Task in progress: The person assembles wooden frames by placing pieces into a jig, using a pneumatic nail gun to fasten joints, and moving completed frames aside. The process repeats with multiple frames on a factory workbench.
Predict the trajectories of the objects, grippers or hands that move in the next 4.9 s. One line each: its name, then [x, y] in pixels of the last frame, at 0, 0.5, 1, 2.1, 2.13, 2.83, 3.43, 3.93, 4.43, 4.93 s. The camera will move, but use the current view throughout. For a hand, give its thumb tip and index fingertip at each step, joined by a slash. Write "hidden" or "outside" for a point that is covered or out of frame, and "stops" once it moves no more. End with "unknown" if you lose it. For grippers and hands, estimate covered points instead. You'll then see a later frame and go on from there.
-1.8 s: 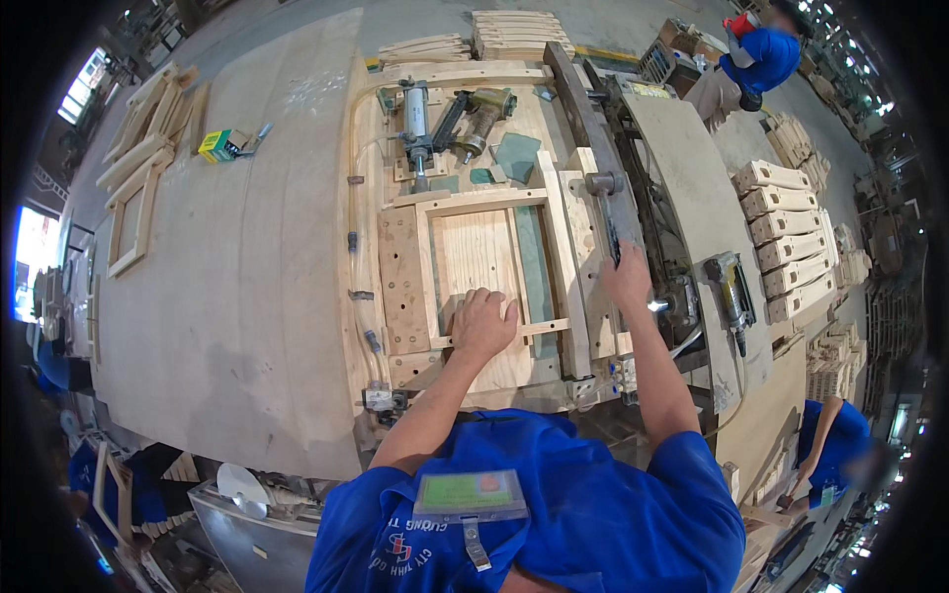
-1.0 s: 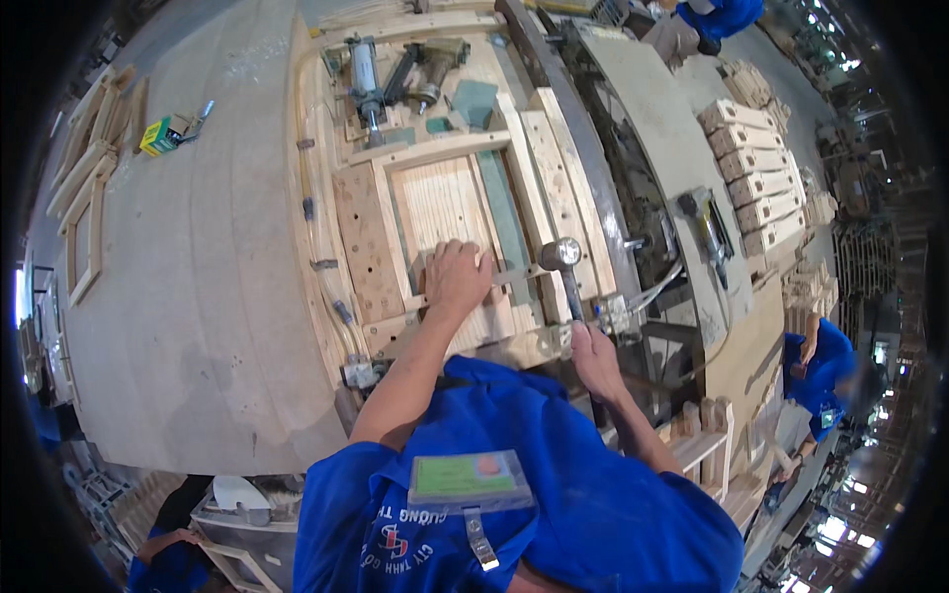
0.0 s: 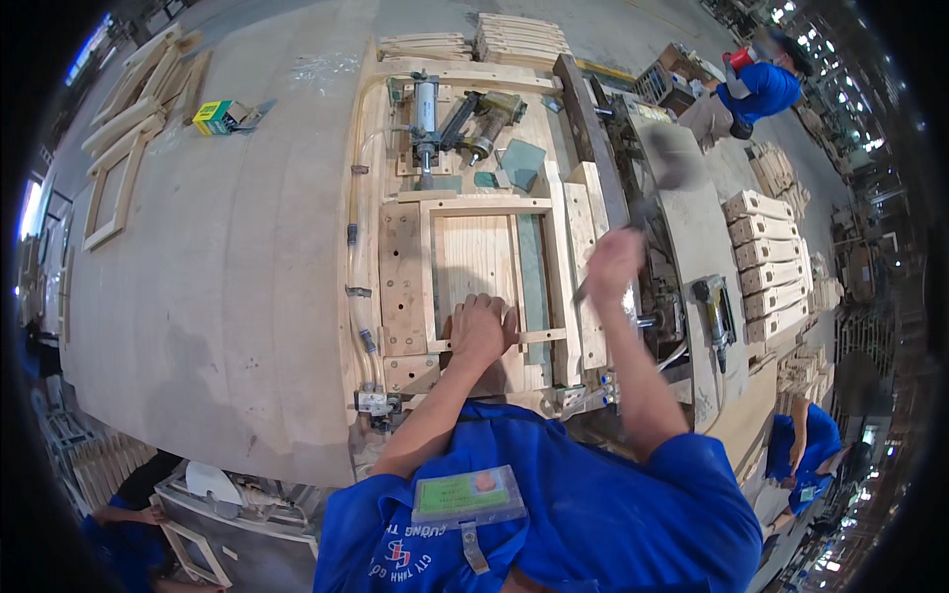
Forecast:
mallet with dark handle: [649, 193] [574, 215] [612, 222] [603, 224] stops
pneumatic nail gun: [716, 311] [716, 311] [716, 311] [696, 326] [680, 334] [588, 351] [600, 296] [576, 211] [569, 201] [579, 208]
left hand: [511, 311]/[500, 303] [513, 312]/[500, 305] [554, 333]/[537, 329] [560, 370]/[549, 361] [565, 376]/[555, 369] [577, 374]/[568, 384] [582, 328]/[572, 341] [564, 250]/[560, 258] [564, 239]/[558, 246] [569, 247]/[563, 260]
right hand: [626, 229]/[603, 239] [572, 241]/[567, 259] [608, 256]/[616, 263] [683, 331]/[684, 331] [675, 338]/[675, 337] [580, 358]/[592, 351] [589, 298]/[595, 296] [562, 213]/[573, 218] [558, 204]/[565, 204] [566, 211]/[577, 211]

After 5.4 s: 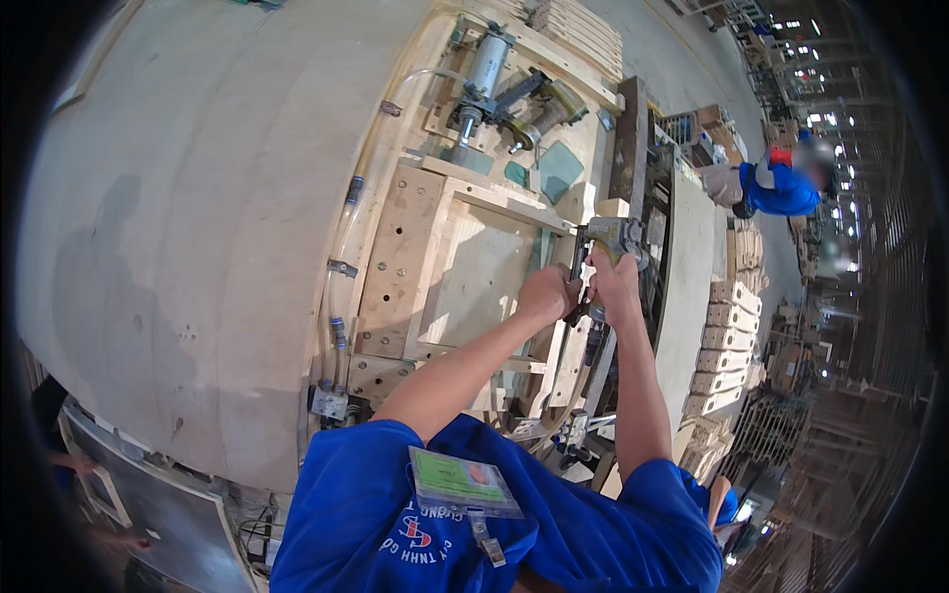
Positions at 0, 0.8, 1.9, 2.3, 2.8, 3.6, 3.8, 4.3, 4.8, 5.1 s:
pneumatic nail gun: [605, 249] [500, 186] [476, 317] [481, 316] [467, 321] [596, 366] [622, 374] [677, 391] stops
light wooden frame: [497, 279] [497, 279] [497, 279] [497, 279] [497, 279] [497, 279] [507, 281] [493, 272] [493, 270] [570, 302]
left hand: [580, 282]/[565, 290] [503, 218]/[505, 214] [497, 351]/[504, 350] [486, 348]/[501, 350] [484, 354]/[495, 361] [425, 383]/[415, 372] [480, 376]/[470, 354] [462, 354]/[471, 338] [473, 343]/[477, 329] [565, 321]/[567, 293]
right hand: [593, 249]/[596, 253] [490, 211]/[489, 180] [465, 364]/[454, 331] [464, 361]/[462, 333] [461, 364]/[458, 331] [689, 363]/[696, 351] [681, 361]/[702, 349] [557, 419]/[553, 404] [621, 422]/[609, 416] [682, 424]/[669, 414]

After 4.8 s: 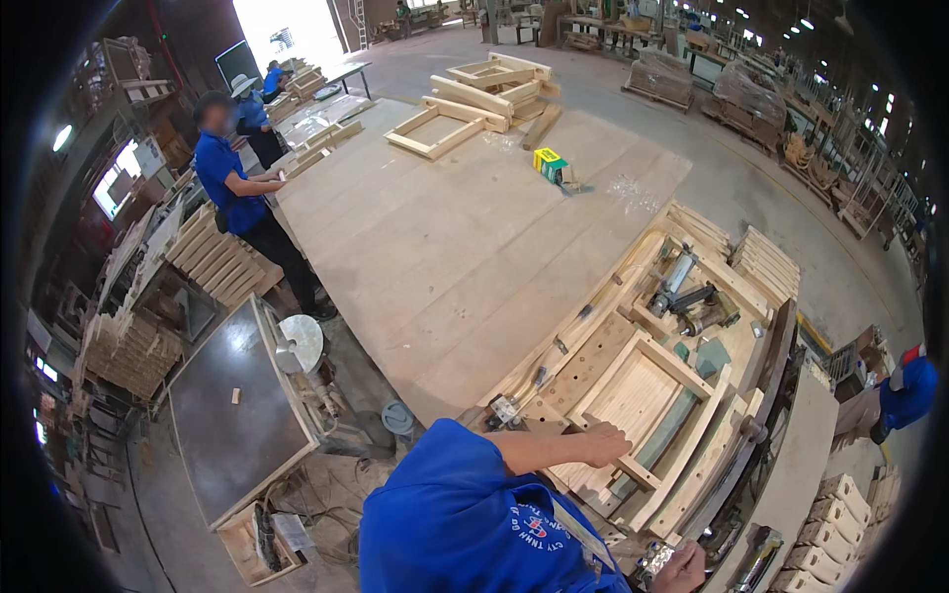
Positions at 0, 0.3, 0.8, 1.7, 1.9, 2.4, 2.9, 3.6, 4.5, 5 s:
light wooden frame: [645, 411] [686, 412] [501, 255] [444, 302] [433, 300] [363, 196] stops
light wooden frame: hidden hidden hidden hidden hidden hidden hidden outside hidden [745, 529]
left hand: [609, 456]/[616, 449] [677, 416]/[683, 398] [442, 248]/[447, 247] [470, 305]/[455, 306] [495, 327]/[482, 318] [404, 230]/[391, 225] [569, 332]/[568, 317] [659, 461]/[665, 455] [672, 534]/[681, 534] [637, 572]/[663, 563]
right hand: [693, 544]/[685, 545] [748, 548]/[739, 544] [725, 508]/[718, 507] [663, 506]/[661, 503] [647, 507]/[647, 503] [640, 514]/[645, 509] [611, 558]/[619, 552] outside unknown

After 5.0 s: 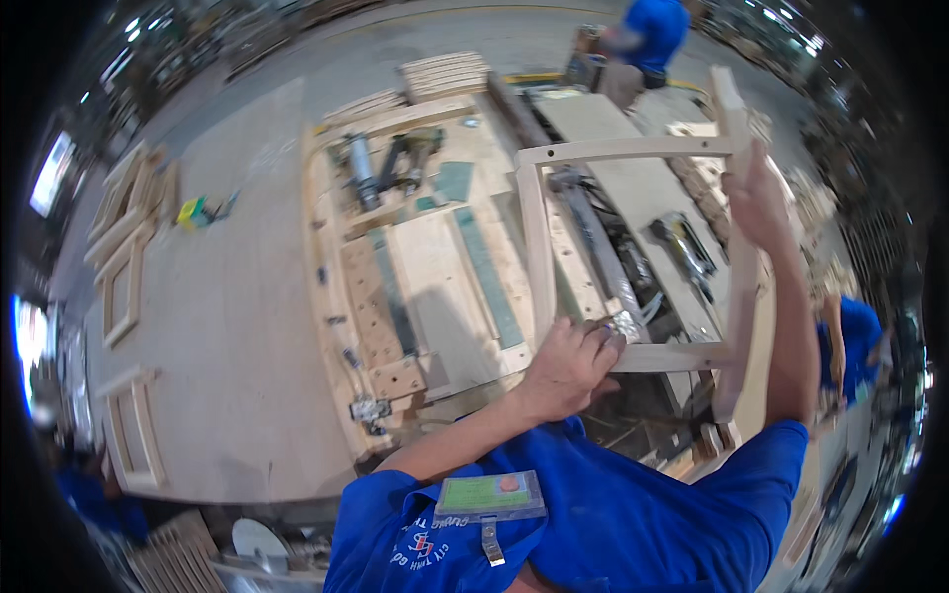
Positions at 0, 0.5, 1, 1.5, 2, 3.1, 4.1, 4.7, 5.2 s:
mallet with dark handle: [578, 211] [578, 211] [578, 211] [578, 211] [578, 211] [533, 106] [551, 260] [533, 196] [531, 195]
light wooden frame: [638, 249] [457, 265] [453, 278] [454, 268] [459, 267] [450, 279] [447, 279] [451, 279] [452, 271]
left hand: [607, 373]/[613, 346] [462, 336]/[454, 329] [460, 349]/[450, 342] [414, 362]/[413, 355] [470, 307]/[466, 309] [464, 313]/[457, 316] [472, 309]/[463, 314] stops
right hand: [728, 177]/[743, 142] [496, 203]/[510, 182] [486, 239]/[492, 208] [480, 345]/[479, 324] [627, 302]/[647, 279] [542, 134]/[539, 152] [575, 305]/[567, 340] [554, 234]/[560, 220] [683, 250]/[688, 223]

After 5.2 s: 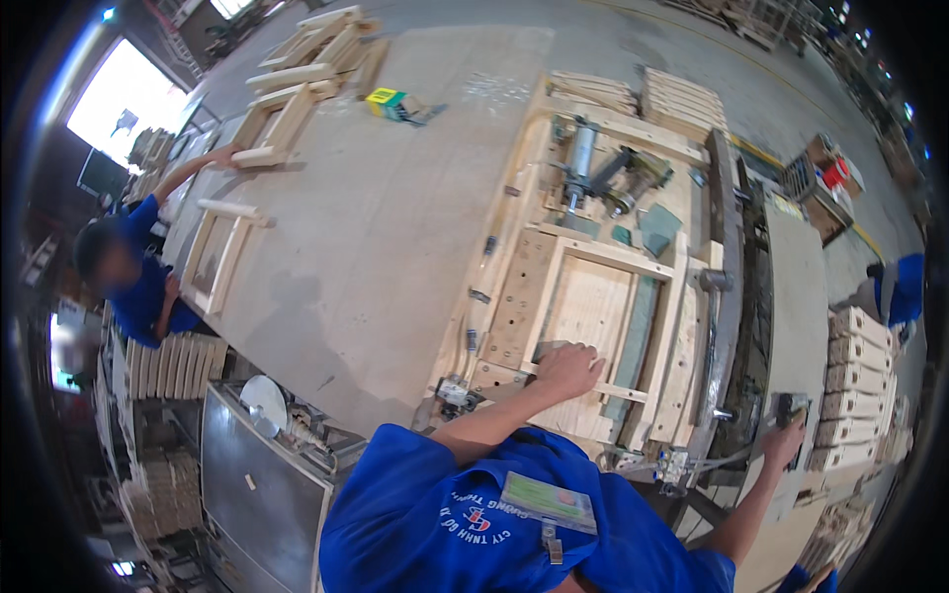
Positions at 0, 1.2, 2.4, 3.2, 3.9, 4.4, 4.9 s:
pneumatic nail gun: [792, 420] [667, 431] [698, 289] [592, 243] [584, 355] [568, 365] [660, 386]
left hand: [602, 362]/[589, 360] [647, 443]/[626, 450] [676, 316]/[667, 326] [605, 270]/[606, 271] [598, 374]/[608, 383] [589, 382]/[599, 378] [518, 384]/[521, 378]
right hand: [784, 427]/[804, 406] [651, 430]/[655, 429] [679, 282]/[683, 292] [585, 258]/[585, 240] [575, 375]/[567, 348] [566, 390]/[553, 360] [643, 404]/[653, 378]

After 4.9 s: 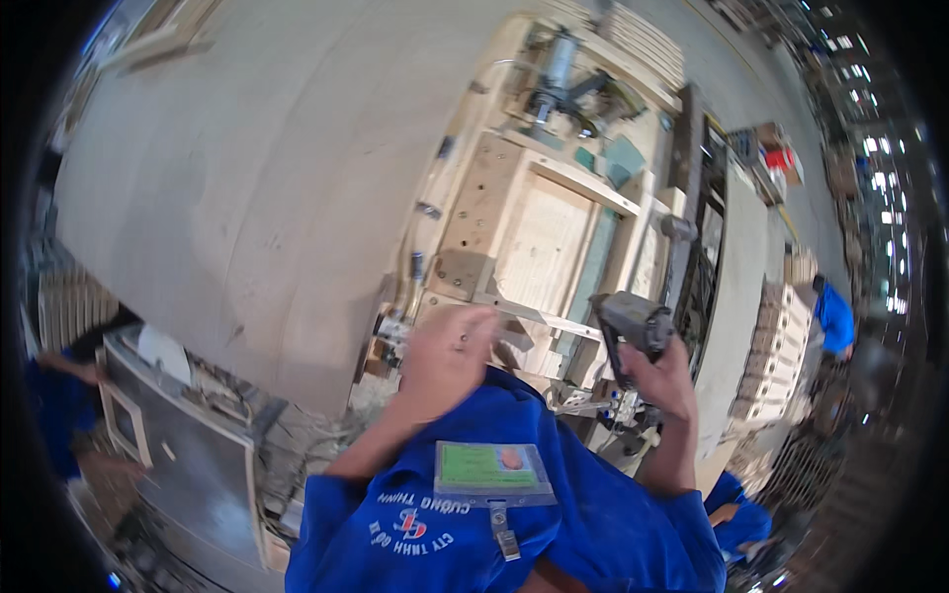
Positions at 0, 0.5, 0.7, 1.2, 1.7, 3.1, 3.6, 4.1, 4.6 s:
pneumatic nail gun: [633, 331] [721, 365] [718, 382] stops
light wooden frame: [560, 242] [560, 242] [560, 242] [556, 245] [559, 246] [239, 261] [212, 273] [94, 216] [98, 184]
left hand: [488, 324]/[487, 314] [479, 354]/[472, 342] [544, 336]/[541, 315] [557, 334]/[547, 312] [550, 329]/[543, 308] [168, 274]/[190, 285] [321, 216]/[295, 216] [141, 203]/[133, 201] [518, 200]/[507, 169]
right hand: [619, 349]/[626, 321] [717, 370]/[739, 349] [716, 369]/[735, 350] [613, 408]/[604, 413] [622, 409]/[619, 408] [595, 332]/[593, 321] [576, 350]/[576, 339] [574, 365]/[576, 352] [586, 410]/[589, 401]

